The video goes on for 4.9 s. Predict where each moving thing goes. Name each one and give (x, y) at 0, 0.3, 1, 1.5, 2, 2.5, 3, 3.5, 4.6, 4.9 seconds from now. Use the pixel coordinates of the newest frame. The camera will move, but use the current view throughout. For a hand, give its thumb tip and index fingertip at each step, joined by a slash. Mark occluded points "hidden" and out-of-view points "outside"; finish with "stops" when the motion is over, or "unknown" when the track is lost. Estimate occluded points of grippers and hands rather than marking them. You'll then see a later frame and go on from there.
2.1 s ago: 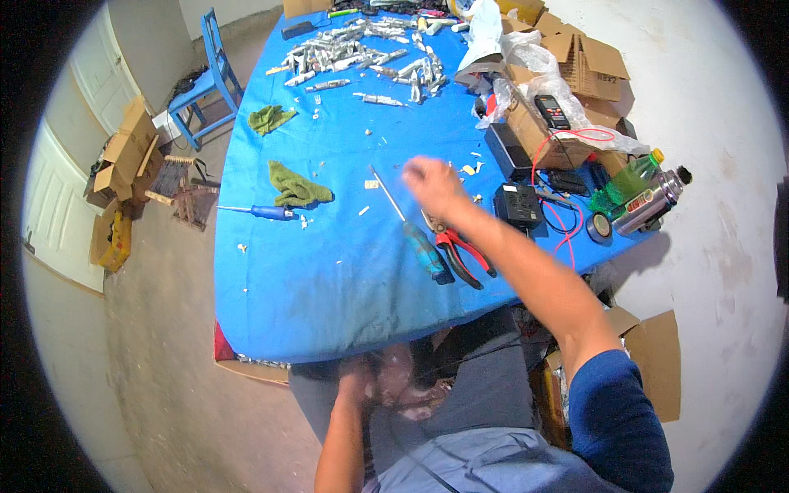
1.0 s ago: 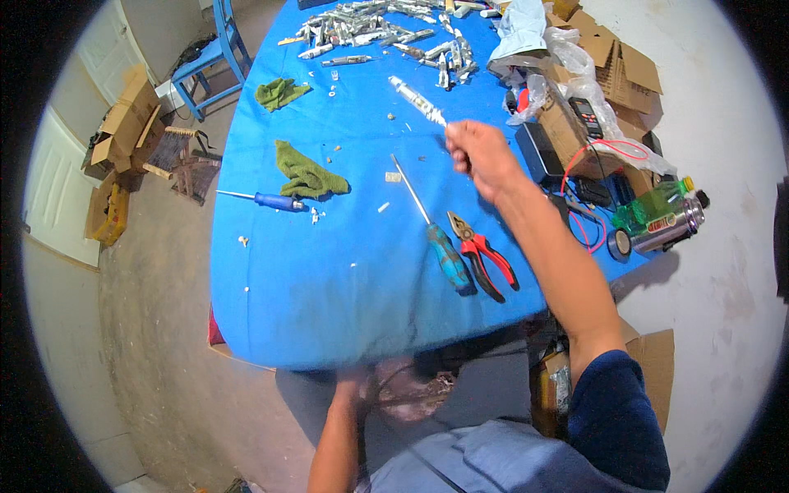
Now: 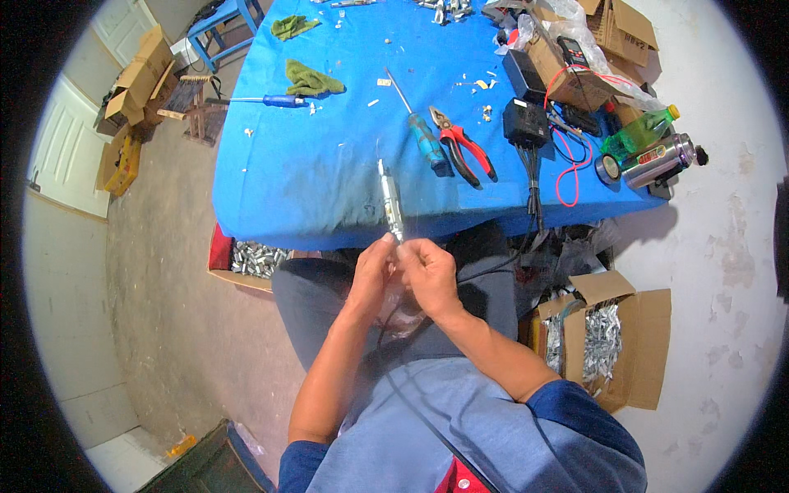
silver-white cylindrical component: (391, 202) (391, 204) (396, 202) (403, 207) (407, 216) (395, 212) (388, 212) stops
left hand: (386, 238)/(396, 254) (394, 236)/(408, 252) (393, 239)/(399, 261) (389, 243)/(395, 268) (382, 246)/(389, 274) (375, 244)/(381, 271) (367, 244)/(371, 272) (369, 250)/(374, 276) (370, 237)/(380, 267) (379, 233)/(387, 262)
right hand: (402, 247)/(399, 256) (406, 253)/(404, 247) (407, 232)/(408, 224) (406, 238)/(409, 236) (409, 251)/(411, 245) (401, 245)/(404, 241) (408, 239)/(415, 242) (385, 229)/(383, 236) (386, 236)/(381, 245) (395, 233)/(396, 243)

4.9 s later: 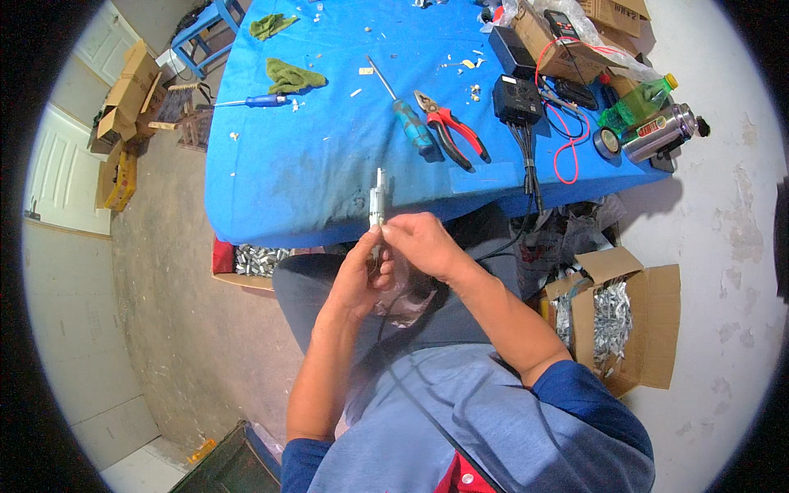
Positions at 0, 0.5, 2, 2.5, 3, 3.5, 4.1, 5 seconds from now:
silver-white cylindrical component: (376, 207) (377, 203) (377, 201) (379, 202) (377, 202) (374, 200) (380, 191) (381, 185)
teal-handled screwdriver: (406, 116) (406, 116) (495, 227) (494, 225) (498, 210) (493, 185) (504, 214) (506, 216)
left hand: (371, 225)/(382, 254) (370, 222)/(378, 254) (372, 217)/(380, 250) (386, 217)/(389, 250) (388, 217)/(382, 255) (394, 214)/(388, 252) (391, 220)/(379, 248) (384, 214)/(373, 240)
right hand: (387, 224)/(390, 234) (444, 135)/(453, 117) (514, 245)/(506, 217) (514, 243)/(501, 219) (517, 219)/(502, 200) (514, 187)/(497, 181) (525, 218)/(510, 204) (522, 225)/(510, 209)

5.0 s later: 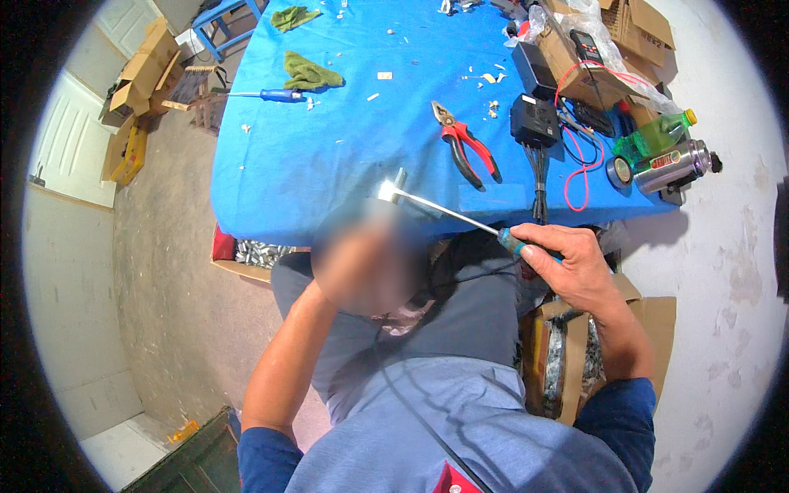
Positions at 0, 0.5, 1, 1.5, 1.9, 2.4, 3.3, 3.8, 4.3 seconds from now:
silver-white cylindrical component: (390, 194) (381, 203) (378, 201) (381, 201) (375, 199) (373, 200) (379, 198) stops
teal-handled screwdriver: (512, 240) (503, 236) (496, 228) (492, 199) (491, 201) (478, 196) (485, 193) (466, 193) (475, 203)
left hand: (389, 223)/(376, 247) (390, 223)/(378, 247) (392, 219)/(383, 246) (395, 227)/(393, 252) (391, 226)/(388, 248) (389, 229)/(385, 247) (387, 231)/(382, 249) (389, 233)/(379, 249) (388, 234)/(375, 247)
right hand: (526, 251)/(516, 234) (518, 247)/(508, 228) (510, 246)/(502, 225) (515, 218)/(501, 199) (509, 216)/(498, 196) (500, 215)/(488, 196) (504, 212)/(495, 192) (493, 214)/(488, 198) (497, 224)/(481, 202)

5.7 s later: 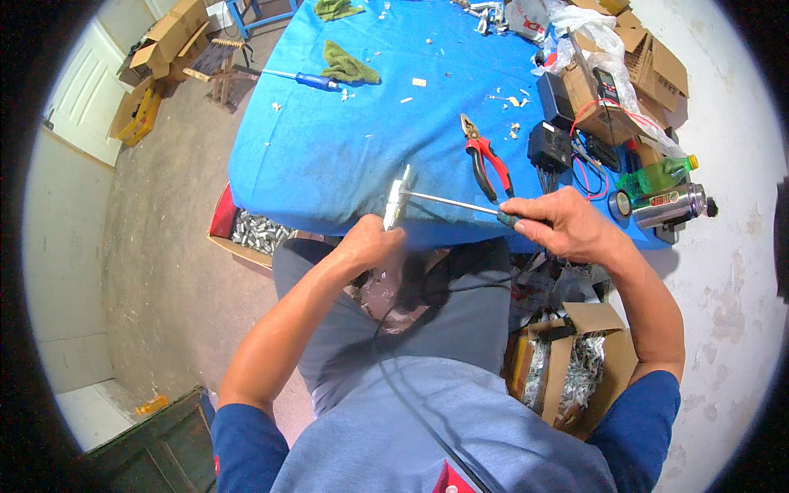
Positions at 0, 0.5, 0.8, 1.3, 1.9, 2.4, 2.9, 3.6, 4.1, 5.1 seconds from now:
silver-white cylindrical component: (396, 202) (392, 198) (392, 200) (390, 201) (387, 199) (386, 202) (384, 197) (370, 192) (369, 193) (368, 203)
teal-handled screwdriver: (509, 217) (502, 209) (506, 210) (509, 216) (502, 216) (503, 203) (495, 218) (490, 232) (470, 279) (412, 228)
left hand: (399, 232)/(384, 249) (396, 227)/(381, 243) (396, 231)/(381, 246) (396, 231)/(381, 246) (399, 229)/(385, 249) (400, 232)/(386, 248) (397, 225)/(388, 245) (379, 206)/(379, 238) (392, 210)/(386, 240) (392, 204)/(423, 223)
right hand: (521, 229)/(508, 211) (514, 229)/(503, 210) (520, 230)/(508, 209) (519, 231)/(505, 208) (518, 234)/(504, 213) (516, 208)/(501, 198) (508, 233)/(499, 210) (500, 242)/(488, 222) (484, 284)/(468, 264) (406, 240)/(423, 220)

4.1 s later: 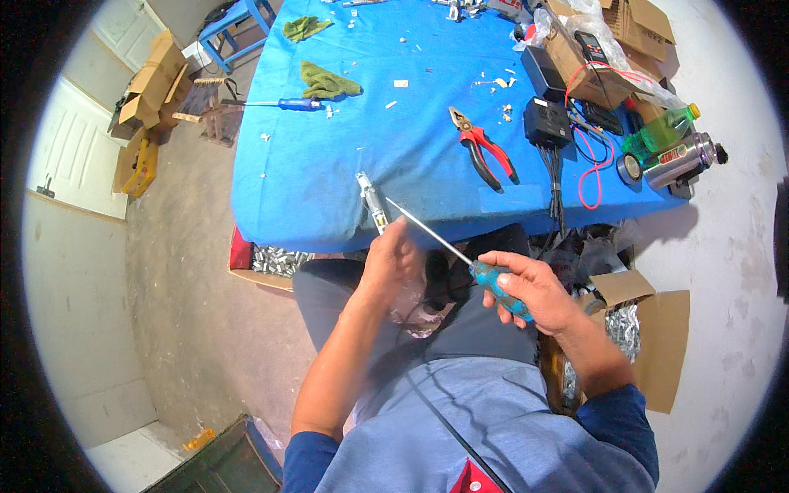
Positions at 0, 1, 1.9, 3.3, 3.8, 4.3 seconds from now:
silver-white cylindrical component: (372, 205) (373, 216) (395, 207) (401, 194) (398, 188) (391, 188)
teal-handled screwdriver: (486, 275) (421, 233) (427, 176) (516, 270) (496, 264) (494, 249)
left hand: (398, 218)/(398, 248) (396, 212)/(431, 225) (358, 225)/(360, 248) (381, 227)/(368, 228) (393, 230)/(381, 232) (402, 222)/(391, 230)
right hand: (501, 278)/(482, 259) (416, 246)/(430, 223) (442, 189)/(431, 165) (530, 288)/(520, 260) (517, 279)/(504, 254) (517, 261)/(499, 234)

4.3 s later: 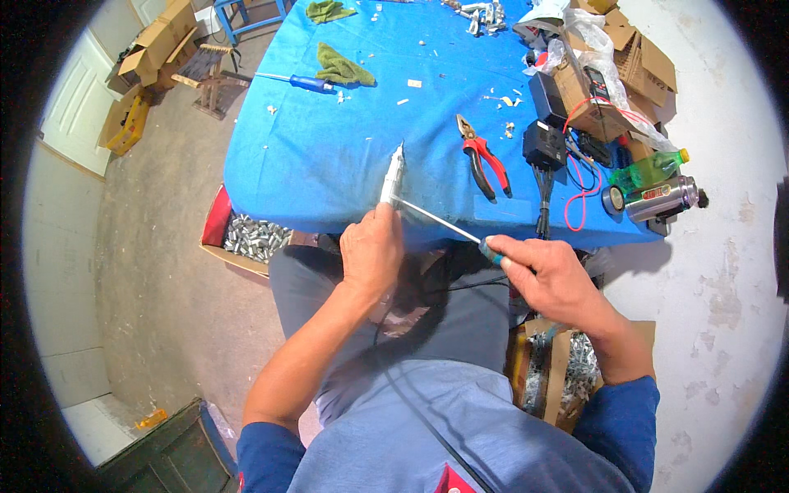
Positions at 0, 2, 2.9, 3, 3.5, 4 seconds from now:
teal-handled screwdriver: (492, 250) (519, 206) (456, 182) stops
slotted metal bracket: hidden (403, 187) (439, 251) (445, 257) (536, 310) hidden
left hand: (396, 216)/(384, 222) (393, 222)/(389, 238) (435, 284)/(427, 295) (441, 290)/(433, 301) (377, 287)/(375, 302) (380, 282)/(378, 294)
right hand: (509, 265)/(495, 239) (522, 221)/(514, 199) (442, 257)/(439, 242) (451, 263)/(447, 249) (541, 316)/(544, 306) (597, 344)/(600, 340)

